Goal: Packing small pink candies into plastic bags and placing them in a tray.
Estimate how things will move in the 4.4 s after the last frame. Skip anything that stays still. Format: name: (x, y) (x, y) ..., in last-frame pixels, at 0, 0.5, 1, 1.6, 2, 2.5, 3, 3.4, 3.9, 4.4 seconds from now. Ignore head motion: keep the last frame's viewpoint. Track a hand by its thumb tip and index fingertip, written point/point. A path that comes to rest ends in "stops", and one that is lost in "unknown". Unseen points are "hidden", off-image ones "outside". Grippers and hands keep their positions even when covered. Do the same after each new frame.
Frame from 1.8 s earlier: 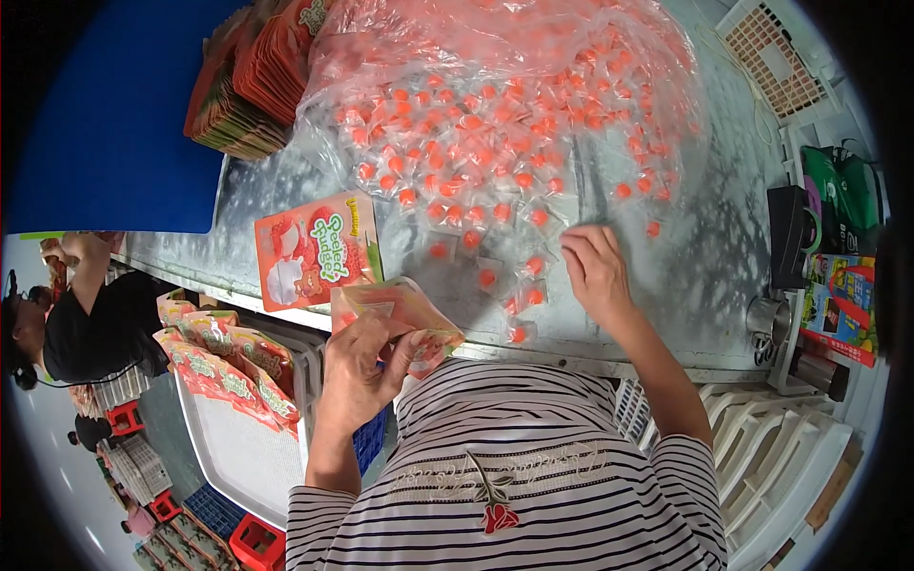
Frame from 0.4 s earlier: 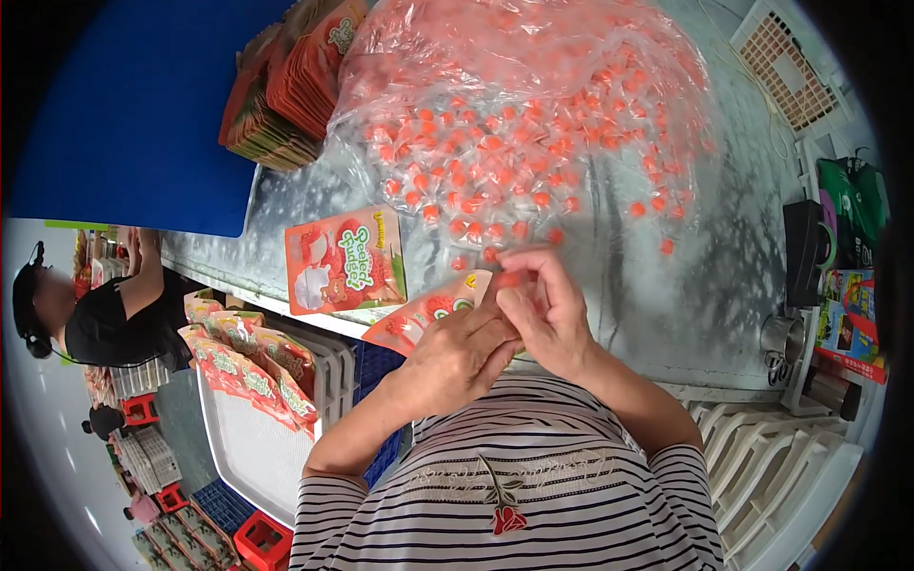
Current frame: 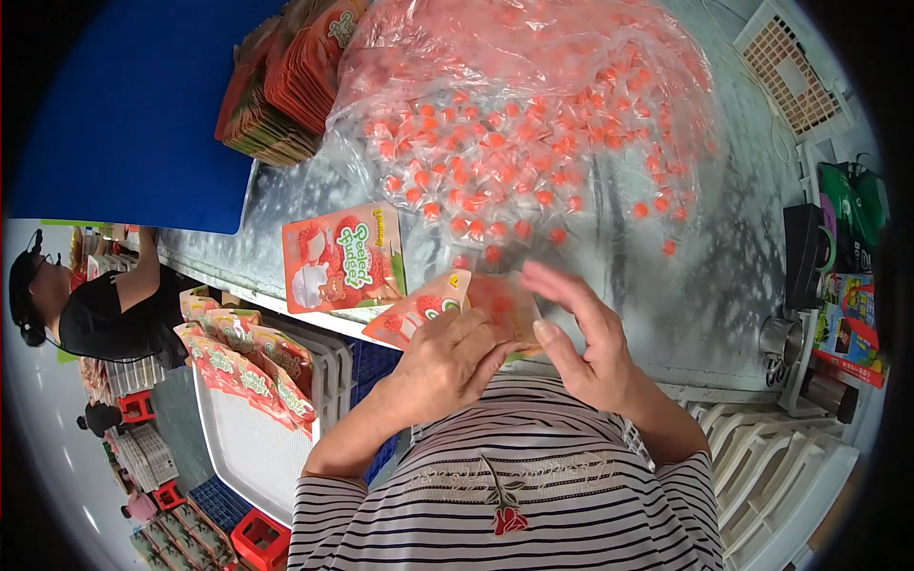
red Peeled Fudge pouch: (450, 314) (456, 352) (406, 348) (410, 333) (413, 333) (420, 332) (423, 327) (421, 319) (406, 318) (428, 317)
handful of wrapped pink candies: (494, 241) (494, 241) (492, 243) (539, 289) (536, 305) (521, 307) (567, 302) (483, 265) hidden hidden
single wrapped pink candy: hidden hidden hidden hidden hidden hidden (480, 317) (480, 317) (480, 317) (487, 265)
left hand: (507, 349)/(500, 340) (511, 414)/(517, 401) (420, 377)/(417, 371) (428, 365)/(417, 366) (426, 362)/(414, 364) (435, 362)/(425, 361) (445, 356)/(437, 350) (482, 352)/(472, 347) (418, 334)/(412, 328) (450, 343)/(440, 333)
right hand: (546, 323)/(548, 260) (499, 426)/(488, 385) (468, 266)/(468, 228) (529, 303)/(528, 280) (581, 280)/(584, 247) (497, 347)/(492, 289) (553, 298)/(548, 286) (484, 263)/(480, 234) (505, 280)/(495, 274) (497, 272)/(490, 250)

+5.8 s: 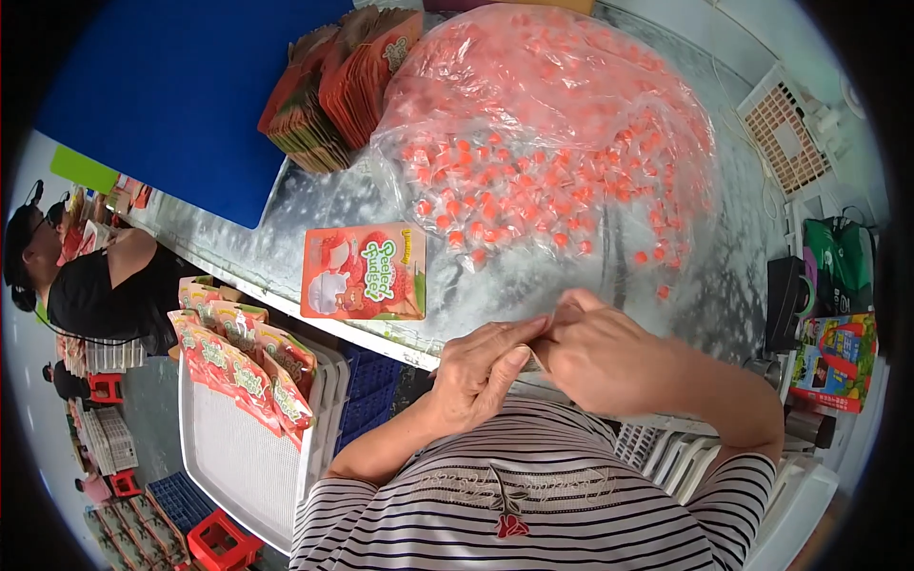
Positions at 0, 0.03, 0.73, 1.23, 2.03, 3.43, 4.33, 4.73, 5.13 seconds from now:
red Peeled Fudge pouch: (526, 357) (530, 358) (514, 342) (518, 354) (536, 340) (260, 402) (252, 421) stops
left hand: (523, 343)/(537, 323) (524, 344)/(538, 327) (471, 307)/(495, 321) (487, 309)/(494, 327) (507, 304)/(506, 324) (284, 347)/(237, 344) (580, 256)/(584, 242) (652, 362)/(652, 345) (623, 321)/(625, 300)
right hand: (551, 381)/(551, 354) (551, 374)/(553, 353) (549, 310)/(577, 257) (552, 313)/(545, 304) (577, 301)/(573, 310) (529, 172)/(539, 157) (528, 163)/(541, 155) stops

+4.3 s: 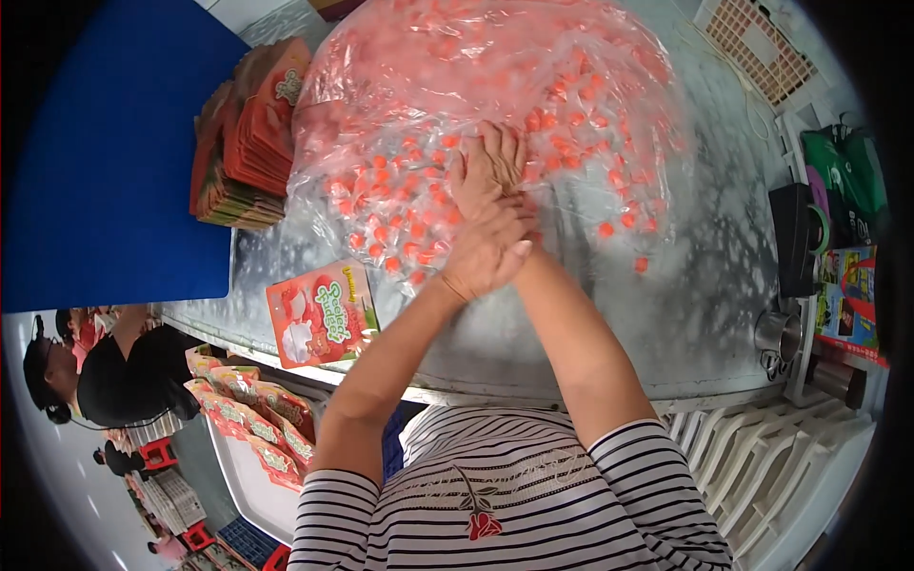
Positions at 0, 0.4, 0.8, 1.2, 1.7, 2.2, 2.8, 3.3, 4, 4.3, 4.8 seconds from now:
left hand: (531, 249)/(537, 230) (624, 369)/(630, 341) (588, 321)/(593, 290) (543, 248)/(543, 243) (541, 244)/(544, 237) (538, 240)/(542, 232) (489, 186)/(467, 161) (503, 183)/(469, 153) (508, 180)/(469, 148) (510, 176)/(469, 145) (364, 268)/(345, 251)
right hand: (458, 155)/(470, 141) (456, 156)/(467, 142) (455, 157)/(466, 143) (455, 156)/(468, 142) (461, 155)/(468, 143) (466, 158)/(472, 149) (458, 167)/(458, 150) (354, 366)/(340, 355) (390, 326)/(372, 313) (375, 368)/(351, 341) (468, 267)/(462, 262)

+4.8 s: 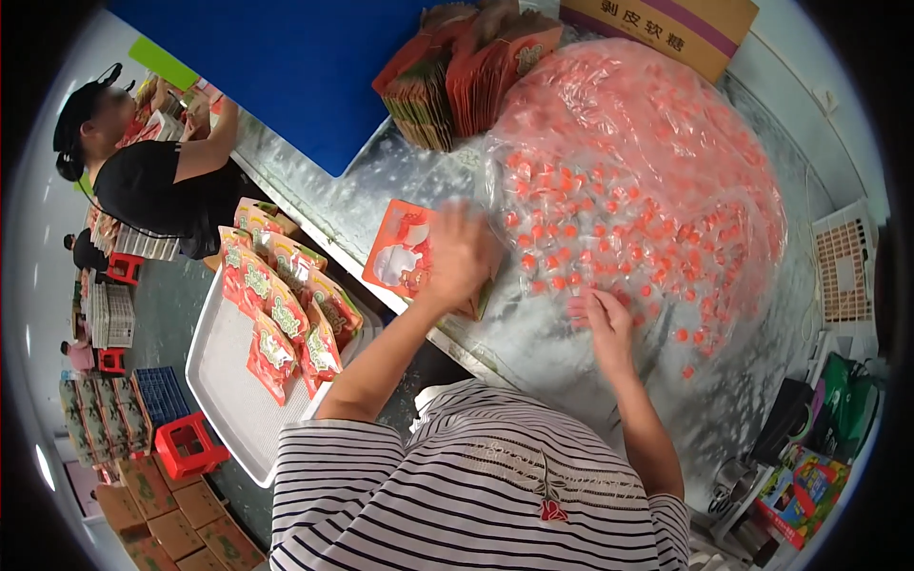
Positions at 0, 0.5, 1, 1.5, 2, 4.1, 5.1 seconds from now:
red Peeled Fudge pouch: (426, 257) (437, 279) (473, 300) (492, 352) (487, 353) (482, 358) (522, 352)
handful of wrapped pink candies: hidden hidden hidden hidden (604, 294) (554, 338) (590, 334)
left hand: (492, 242)/(484, 217) (455, 270)/(437, 243) (494, 315)/(494, 275) (493, 360)/(512, 344) (495, 382)/(500, 369) (505, 377)/(509, 360) (553, 368)/(561, 362)
right hand: (584, 299)/(576, 291) (493, 288)/(489, 294) (520, 309)/(528, 317) (523, 348)/(545, 357) (526, 352)/(532, 350) (529, 351)/(541, 311) (588, 334)/(588, 315)

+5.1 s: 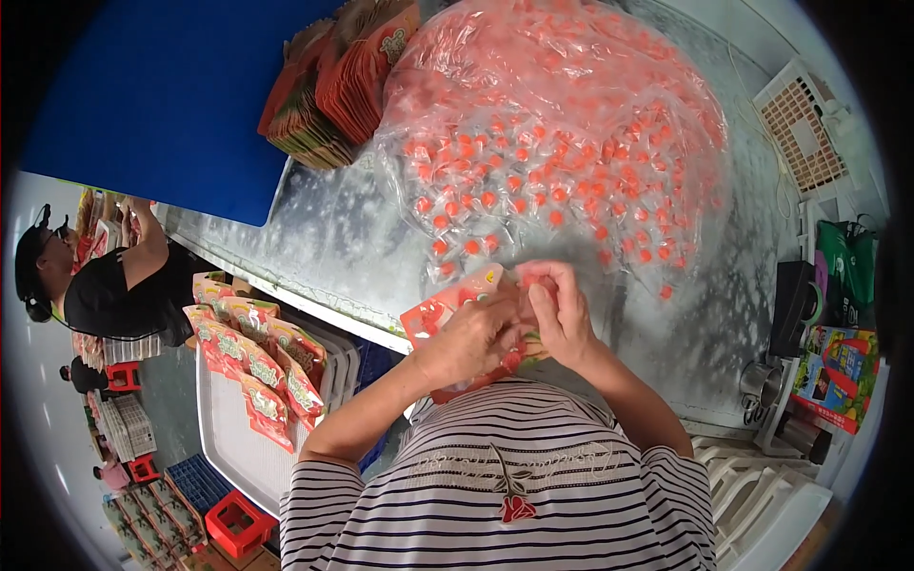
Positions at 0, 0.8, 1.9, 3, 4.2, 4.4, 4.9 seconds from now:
red Peeled Fudge pouch: (468, 331) (452, 333) (399, 341) (400, 338) (460, 313) stops
handful of wrapped pink candies: (464, 250) (464, 250) (463, 249) (494, 297) (529, 300) stops
left hand: (513, 336)/(518, 327) (524, 365)/(523, 355) (438, 361)/(427, 357) (430, 347)/(409, 354) (509, 351)/(511, 339) (508, 345)/(508, 333) (509, 341)/(512, 330)
right hand: (535, 290)/(529, 271) (517, 307)/(509, 298) (456, 281)/(463, 231) (482, 317)/(467, 289) (526, 315)/(531, 295) (519, 285)/(522, 283) (535, 313)/(519, 275)

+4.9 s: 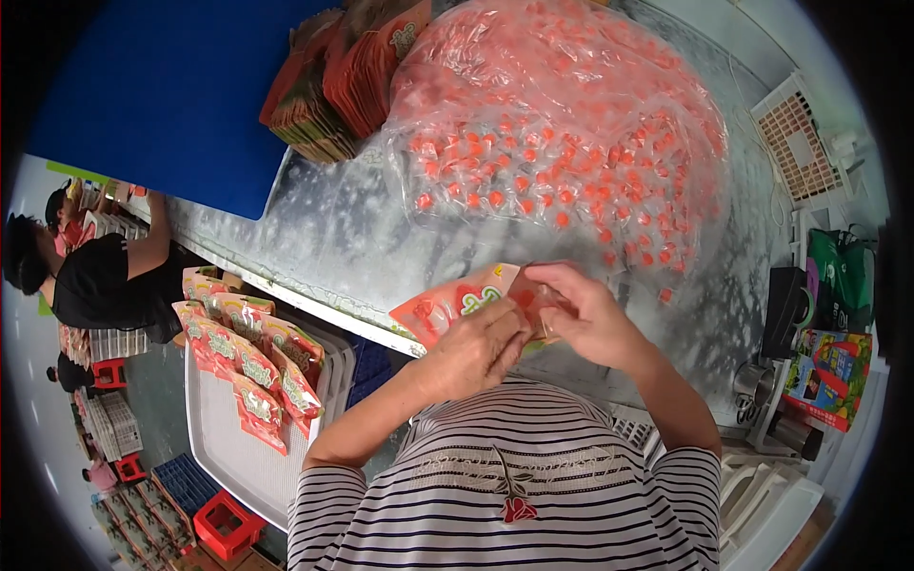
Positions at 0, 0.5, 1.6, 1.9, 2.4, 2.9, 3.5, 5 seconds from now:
red Peeled Fudge pouch: (468, 310) (486, 318) (493, 309) (490, 309) (493, 306) (488, 308) (481, 303) (470, 292)
handful of wrapped pink candies: hidden hidden (610, 249) (593, 290) (589, 295) (592, 310) (527, 283) hidden
left hand: (519, 341)/(521, 330) (520, 365)/(529, 349) (505, 335)/(504, 328) (501, 335)/(499, 328) (504, 331)/(505, 323) (506, 333)/(507, 325) (521, 336)/(525, 326) (502, 307)/(501, 295)
right hand: (544, 313)/(528, 276) (518, 396)/(519, 355) (580, 267)/(599, 239) (592, 290)/(607, 269) (561, 326)/(590, 271) (582, 304)/(584, 292) (520, 271)/(537, 269) (517, 370)/(511, 359)

